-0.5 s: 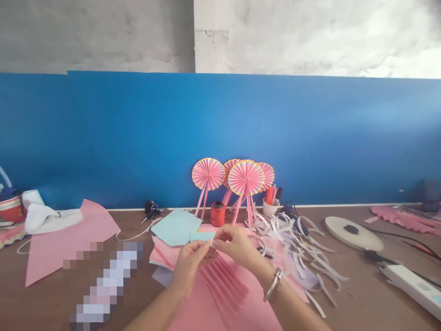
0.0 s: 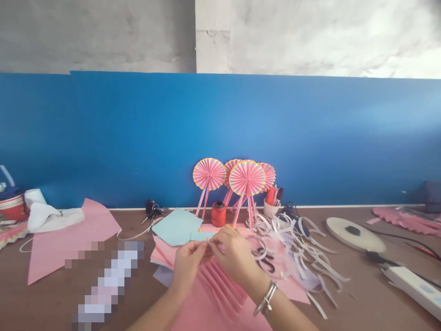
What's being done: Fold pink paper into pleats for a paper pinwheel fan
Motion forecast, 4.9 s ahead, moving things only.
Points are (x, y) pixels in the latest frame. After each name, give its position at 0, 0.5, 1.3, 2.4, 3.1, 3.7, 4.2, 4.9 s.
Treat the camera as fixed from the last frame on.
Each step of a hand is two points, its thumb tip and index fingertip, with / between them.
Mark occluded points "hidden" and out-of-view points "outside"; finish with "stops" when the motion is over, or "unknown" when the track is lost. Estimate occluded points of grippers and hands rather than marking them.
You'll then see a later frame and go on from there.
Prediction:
narrow folded pink paper strip: (208, 243) (208, 242) (215, 235) (201, 222) (214, 228) (208, 231) stops
pleated pink paper sheet: (224, 287) (224, 287) (224, 287) (217, 280) (232, 267) (233, 266) (236, 255) (236, 266)
small yellow paper piece: hidden hidden (214, 245) (214, 245) (199, 257) (196, 240) (205, 262) (205, 262)
left hand: (210, 240)/(211, 247) (210, 239)/(213, 246) (196, 231)/(197, 236) (181, 224)/(182, 226) (189, 225)/(190, 231) (192, 227)/(192, 234) (196, 229)/(199, 236) (199, 230)/(201, 237)
right hand: (215, 242)/(213, 249) (216, 243)/(212, 248) (234, 226)/(231, 229) (213, 275)/(207, 251) (215, 264)/(213, 249) (220, 255)/(215, 245) (218, 230)/(223, 244) (225, 249)/(222, 247)

